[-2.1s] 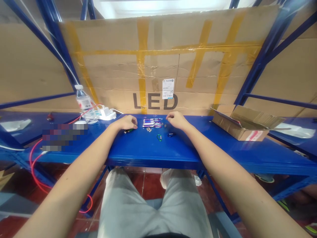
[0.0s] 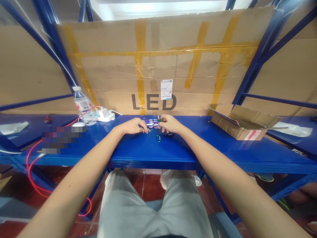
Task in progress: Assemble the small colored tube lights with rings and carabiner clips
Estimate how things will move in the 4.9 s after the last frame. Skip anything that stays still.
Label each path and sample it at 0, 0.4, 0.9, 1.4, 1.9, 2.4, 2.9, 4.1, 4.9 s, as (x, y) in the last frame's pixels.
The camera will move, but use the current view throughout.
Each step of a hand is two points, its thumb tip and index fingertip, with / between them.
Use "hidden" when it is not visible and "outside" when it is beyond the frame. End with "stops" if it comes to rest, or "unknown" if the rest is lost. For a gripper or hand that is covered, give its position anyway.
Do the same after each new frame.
green tube light: (159, 119) (158, 123) (157, 127) (157, 127) (156, 126) (157, 124) (158, 123) (157, 122) (156, 127)
left hand: (143, 130)/(148, 134) (146, 134)/(150, 133) (146, 135)/(147, 134) (143, 129)/(145, 132) (145, 130)/(146, 131) (154, 125)/(156, 124) (157, 125)/(159, 125) (153, 123)/(156, 122) (143, 133)/(142, 133)
right hand: (159, 125)/(160, 124) (157, 129)/(157, 126) (157, 131)/(161, 129) (157, 131)/(160, 129) (157, 131)/(159, 130) (159, 128)/(158, 127) (159, 126)/(158, 126) (159, 126)/(159, 123) (159, 131)/(155, 130)

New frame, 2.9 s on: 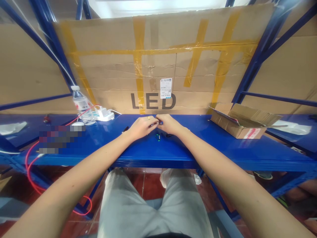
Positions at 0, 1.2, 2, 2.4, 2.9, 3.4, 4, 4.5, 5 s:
left hand: (157, 124)/(158, 124) (153, 122)/(156, 121) (142, 133)/(142, 132) (143, 131)/(147, 130) (146, 129)/(147, 130) (145, 131)/(148, 130) (145, 133)/(147, 132) (154, 126)/(155, 125) (155, 128)/(156, 129)

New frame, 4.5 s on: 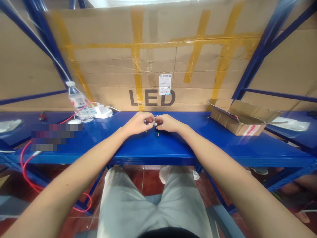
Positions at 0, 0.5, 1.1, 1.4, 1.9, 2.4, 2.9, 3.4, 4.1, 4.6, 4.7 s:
green tube light: (156, 123) (156, 121) (156, 122) (156, 122) (155, 122) (154, 121) (154, 122) (153, 123) (154, 123) (152, 123) (149, 118)
left hand: (153, 123)/(154, 122) (154, 125)/(155, 126) (152, 126)/(153, 125) (145, 132)/(147, 132) (146, 131)/(145, 132) (146, 131)/(147, 131) (145, 130)/(148, 130) (149, 120)/(150, 119) (152, 122)/(153, 121) (152, 119)/(151, 119) (149, 116)/(150, 117)
right hand: (158, 127)/(155, 127) (158, 127)/(154, 126) (159, 127)/(156, 126) (159, 127)/(158, 126) (155, 128)/(154, 127) (153, 127)/(157, 126) (154, 129)/(156, 128) (154, 128)/(158, 127) (154, 128)/(157, 127) (153, 123)/(154, 125) (159, 118)/(157, 120)

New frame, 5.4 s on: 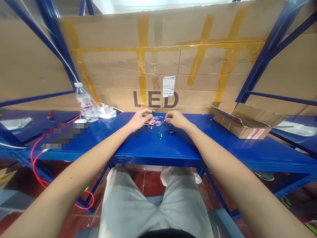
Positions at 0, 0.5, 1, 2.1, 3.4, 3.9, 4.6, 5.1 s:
green tube light: (152, 113) (155, 116) (156, 118) (155, 119) (157, 119) (158, 118) (146, 115) (146, 115)
green carabiner clip with ring and cap: (159, 136) (159, 136) (159, 136) (159, 136) (159, 136) (159, 136) (158, 131) (160, 125)
left hand: (153, 116)/(153, 114) (155, 116)/(155, 117) (156, 117)/(154, 118) (156, 121)/(157, 122) (156, 120)/(158, 122) (156, 119)/(158, 120) (150, 115)/(150, 115) (150, 115)/(151, 115)
right hand: (166, 120)/(165, 121) (161, 114)/(161, 115) (160, 117)/(160, 118) (161, 120)/(163, 123) (161, 120)/(164, 123) (160, 119)/(163, 121) (158, 134)/(156, 135) (159, 121)/(159, 121)

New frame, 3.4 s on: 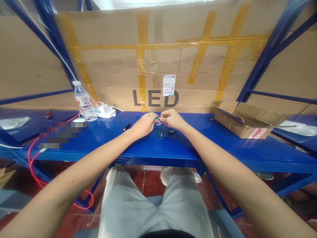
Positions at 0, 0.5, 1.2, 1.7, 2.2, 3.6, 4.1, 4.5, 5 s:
green tube light: (157, 118) (158, 118) (146, 114) (146, 114) (153, 120) (153, 125) (153, 125) (150, 118) (154, 119)
green carabiner clip with ring and cap: (159, 135) (159, 135) (158, 131) (160, 124) (160, 124) (157, 129) (157, 130) (160, 121) hidden
left hand: (156, 119)/(158, 121) (156, 118)/(158, 120) (150, 114)/(150, 115) (150, 114)/(151, 114) (156, 120)/(158, 121) (154, 126)/(157, 128) (152, 126)/(156, 129) (151, 120)/(152, 118) (151, 107)/(154, 110)
right hand: (161, 120)/(164, 122) (160, 118)/(163, 120) (158, 134)/(156, 134) (159, 121)/(159, 120) (156, 120)/(159, 121) (161, 127)/(157, 129) (161, 127)/(158, 129) (161, 121)/(161, 120) (159, 121)/(157, 119)

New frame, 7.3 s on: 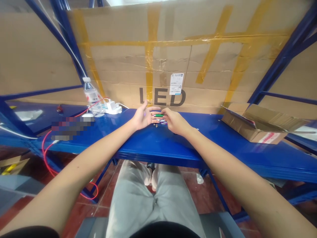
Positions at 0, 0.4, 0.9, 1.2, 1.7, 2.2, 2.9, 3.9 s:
green tube light: (159, 116) (159, 116) (159, 116) (159, 116) (160, 114) (159, 115) (162, 113) (157, 122)
left hand: (146, 98)/(161, 107) (146, 98)/(161, 107) (146, 97)/(161, 106) (146, 97)/(160, 106) (146, 97)/(161, 106) (144, 96)/(161, 105) (156, 109)/(158, 114) (155, 122)/(156, 122)
right hand: (164, 117)/(160, 115) (164, 117)/(160, 116) (166, 118)/(160, 115) (166, 118)/(160, 115) (166, 118)/(158, 114) (166, 119)/(158, 114) (168, 114)/(163, 110) (161, 124)/(160, 124)

